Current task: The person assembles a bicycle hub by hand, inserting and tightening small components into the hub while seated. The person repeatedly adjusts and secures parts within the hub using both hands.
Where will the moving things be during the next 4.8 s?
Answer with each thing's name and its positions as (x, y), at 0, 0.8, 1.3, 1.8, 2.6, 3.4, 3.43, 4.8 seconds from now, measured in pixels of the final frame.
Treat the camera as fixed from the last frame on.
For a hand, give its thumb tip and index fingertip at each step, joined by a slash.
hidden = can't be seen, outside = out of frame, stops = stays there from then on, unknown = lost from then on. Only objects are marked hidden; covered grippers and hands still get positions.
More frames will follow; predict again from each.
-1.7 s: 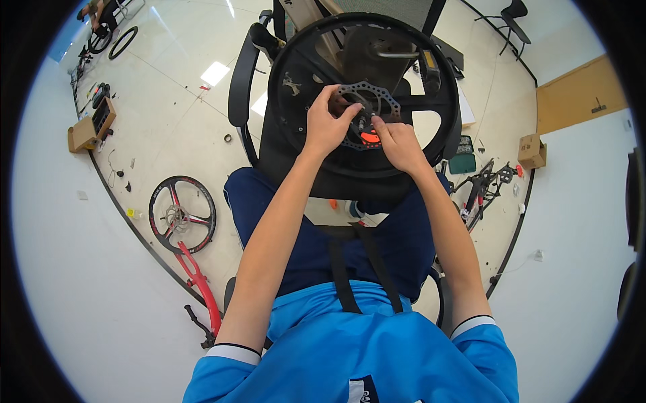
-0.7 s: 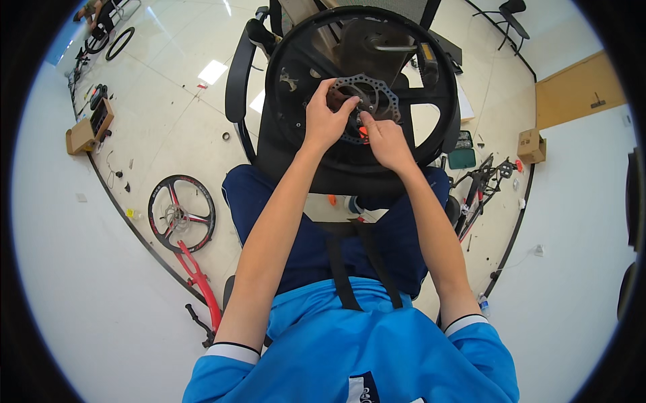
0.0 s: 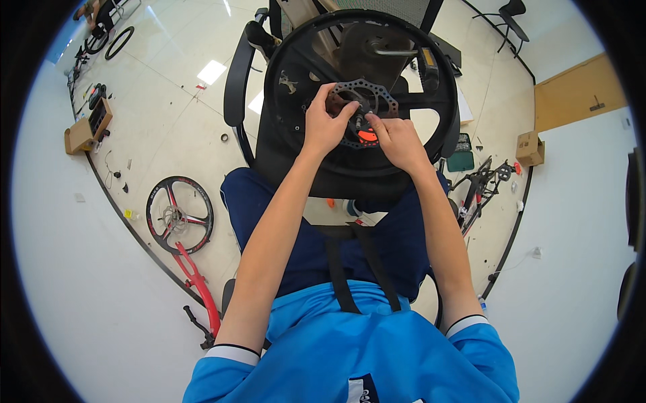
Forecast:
small black hex key: (364, 113) (361, 113) (363, 113) (364, 115) (360, 102) (370, 140) (365, 140) hidden
left hand: (357, 104)/(346, 90) (357, 103)/(345, 91) (358, 103)/(347, 93) (361, 108)/(346, 89) (348, 99)/(337, 83) (345, 133)/(314, 109) (343, 133)/(313, 112) (346, 129)/(344, 127)
right hand: (368, 115)/(377, 134) (364, 118)/(373, 139) (366, 116)/(386, 131) (364, 119)/(378, 134) (363, 110)/(388, 93) (379, 147)/(374, 161) (374, 148)/(370, 160) (329, 143)/(318, 137)

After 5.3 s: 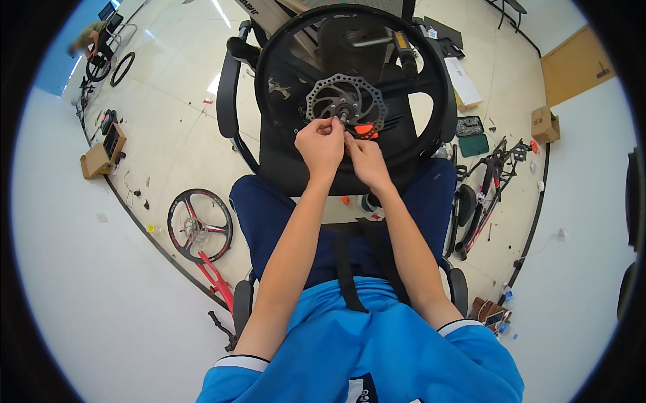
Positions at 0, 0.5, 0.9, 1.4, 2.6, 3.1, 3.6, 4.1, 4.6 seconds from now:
small black hex key: (341, 127) (340, 129) hidden hidden (344, 124) (342, 148) (342, 133) (369, 134) (364, 146)
left hand: (335, 118)/(335, 121) (334, 119)/(333, 119) (335, 112)/(332, 109) (330, 115)/(330, 111) (335, 107)/(335, 112) (339, 133)/(335, 133) (344, 127)/(340, 127) (354, 126)/(359, 130) (368, 154)/(363, 148)
right hand: (345, 134)/(348, 158) (340, 138)/(336, 150) (326, 133)/(314, 142) (322, 134)/(309, 145) (350, 129)/(355, 147) (349, 155)/(349, 168) (344, 150)/(334, 162) (380, 130)/(385, 131) (360, 147)/(363, 138)

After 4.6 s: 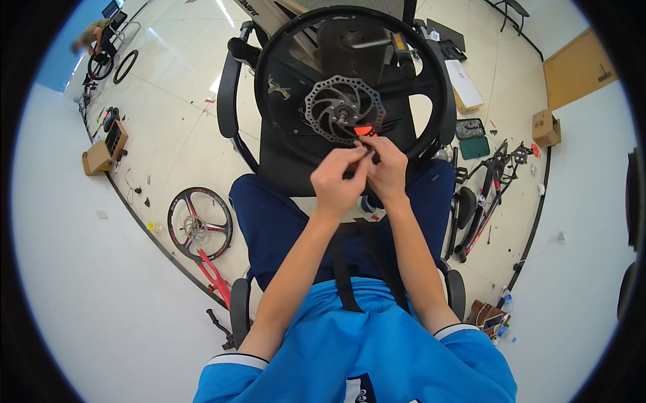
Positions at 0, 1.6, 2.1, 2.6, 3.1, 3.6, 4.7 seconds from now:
small black hex key: (363, 147) hidden (348, 118) (346, 124) (345, 131) (344, 138) (361, 133)
left hand: (366, 155)/(362, 149) (337, 142)/(351, 128) (327, 133)/(337, 126) (337, 120)/(342, 116) (343, 141)/(341, 134) (338, 149)/(345, 151) (350, 127)/(354, 119)
right hand: (360, 148)/(362, 139) (351, 128)/(357, 127) (349, 124)/(357, 125) (355, 122)/(363, 122) (349, 128)/(354, 125) (350, 130)/(351, 124) (371, 144)/(371, 135)

